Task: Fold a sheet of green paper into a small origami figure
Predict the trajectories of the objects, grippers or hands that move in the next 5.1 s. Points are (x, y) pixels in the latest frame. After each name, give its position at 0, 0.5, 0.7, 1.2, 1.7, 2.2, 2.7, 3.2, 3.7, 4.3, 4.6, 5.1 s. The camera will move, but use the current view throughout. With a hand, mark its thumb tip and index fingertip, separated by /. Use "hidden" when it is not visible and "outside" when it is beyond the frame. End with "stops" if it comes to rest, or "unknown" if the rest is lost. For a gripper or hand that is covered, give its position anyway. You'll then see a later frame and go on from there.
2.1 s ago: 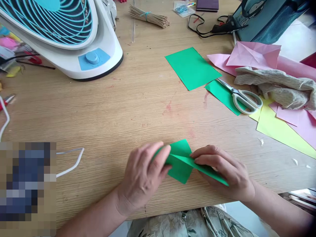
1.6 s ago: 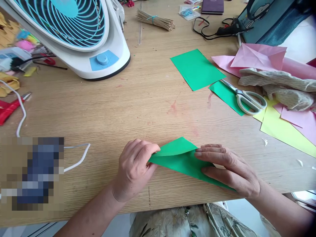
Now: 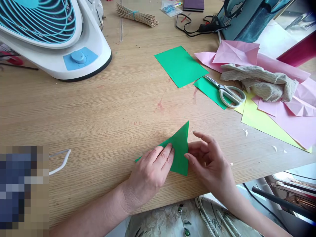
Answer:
green origami paper: (175, 150) (175, 148) (175, 145) (169, 138) (173, 136) (177, 138) (175, 147) (166, 154) (164, 154) (167, 152) (175, 162) (172, 150)
left hand: (167, 161)/(174, 150) (167, 163)/(175, 150) (166, 160)/(173, 148) (171, 161)/(170, 142) (171, 164)/(172, 144) (160, 146)/(159, 131) (168, 139)/(155, 151) (157, 134)/(173, 141) (162, 155)/(173, 139) (163, 159)/(172, 134) (165, 165)/(176, 144) (160, 147)/(157, 136)
right hand: (189, 155)/(195, 135) (190, 154)/(189, 134) (187, 157)/(186, 143) (189, 143)/(184, 132) (176, 140)/(178, 132) (182, 138)/(181, 139) (178, 143)/(179, 137) (185, 152)/(167, 146) (185, 154)/(165, 148) (179, 161)/(167, 142) (173, 153)/(169, 142) (178, 142)/(182, 137)

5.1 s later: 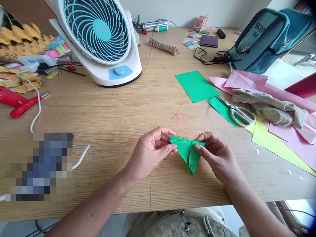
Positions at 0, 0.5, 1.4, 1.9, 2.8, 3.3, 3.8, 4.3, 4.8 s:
green origami paper: (188, 151) (188, 152) (192, 160) (193, 161) (192, 155) (189, 151) (187, 149) (190, 152) (192, 154)
left hand: (178, 146)/(175, 138) (177, 142)/(175, 140) (179, 147)/(184, 147) (180, 149)/(185, 147) (177, 143)/(179, 144) (172, 137)/(172, 139) (169, 137)/(169, 138) (171, 144)/(177, 147) (170, 145)/(176, 148)
right hand: (194, 145)/(196, 142) (193, 148)/(193, 145) (186, 150)/(189, 153) (187, 150)/(191, 156) (191, 149)/(195, 153) (209, 146)/(194, 142) (200, 148)/(195, 146) (195, 147)/(196, 150) (195, 151)/(199, 152)

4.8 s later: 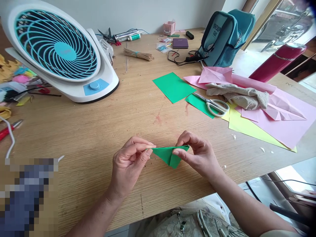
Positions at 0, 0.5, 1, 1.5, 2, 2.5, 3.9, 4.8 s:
green origami paper: (170, 155) (167, 159) (166, 159) (168, 160) (159, 153) (162, 155) (167, 154) (165, 156)
left hand: (150, 150)/(154, 152) (151, 149)/(155, 152) (148, 153)/(153, 158) (159, 155)/(163, 152) (146, 152)/(154, 150) (153, 155)/(161, 157) stops
right hand: (173, 151)/(178, 151) (168, 151)/(169, 150) (166, 155)/(168, 161) (169, 152)/(171, 160) (174, 143)/(166, 139) (158, 159)/(167, 157) (162, 159)/(164, 153) (164, 153)/(167, 156)

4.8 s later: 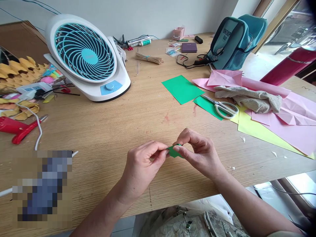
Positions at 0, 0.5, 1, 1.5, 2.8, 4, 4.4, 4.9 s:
green origami paper: (174, 151) (176, 156) (170, 154) (191, 158) (189, 147) (189, 146) (189, 146) (185, 144)
left hand: (165, 151)/(170, 154) (164, 151)/(165, 157) (167, 147)/(165, 150) (191, 154)/(186, 150) (180, 155)/(174, 159) (178, 154)/(174, 158) (178, 154)/(173, 158) (181, 154)/(177, 156)
right hand: (174, 148)/(177, 151) (177, 142)/(173, 145) (192, 154)/(180, 147) (189, 155)/(183, 154) (192, 151)/(198, 147) (196, 141)/(197, 144) (202, 134)/(196, 137) (208, 127)/(197, 124)

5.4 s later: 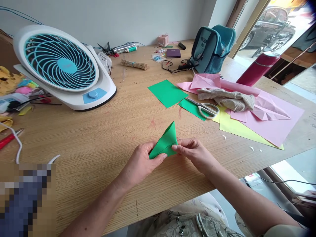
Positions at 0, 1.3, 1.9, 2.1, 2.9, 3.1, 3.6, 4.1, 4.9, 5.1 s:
green origami paper: (166, 143) (167, 146) (169, 138) (166, 137) (161, 141) (162, 142) (162, 141) (168, 142) (175, 140) (173, 140)
left hand: (165, 154)/(165, 155) (165, 156)/(166, 156) (163, 148)/(164, 143) (176, 153)/(173, 149) (173, 152)/(167, 153) (172, 152)/(166, 152) (177, 156)/(172, 153) (156, 139)/(149, 149) (168, 146)/(160, 151) (171, 147)/(164, 154)
right hand: (172, 148)/(170, 155) (172, 152)/(176, 153) (179, 137)/(182, 144) (177, 139)/(179, 145) (173, 140)/(176, 151) (180, 134)/(183, 145) (169, 153)/(172, 153) (171, 152)/(174, 155) (168, 152)/(166, 159) (169, 152)/(168, 162)

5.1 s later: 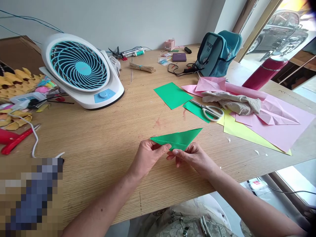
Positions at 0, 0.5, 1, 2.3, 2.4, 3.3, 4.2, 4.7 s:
green origami paper: (178, 139) (169, 138) (163, 142) (166, 155) (165, 158) (167, 152) stops
left hand: (176, 145)/(168, 152) (167, 142)/(162, 145) (149, 127)/(150, 138) (151, 153)/(164, 144) (152, 153)/(165, 145) (165, 161)/(167, 149) stops
right hand: (173, 150)/(172, 160) (184, 139)/(185, 144) (180, 144)/(181, 154) (175, 146)/(175, 139) (176, 146)/(176, 137) (179, 153)/(173, 154) (177, 164)/(172, 164) (179, 165)/(174, 164)

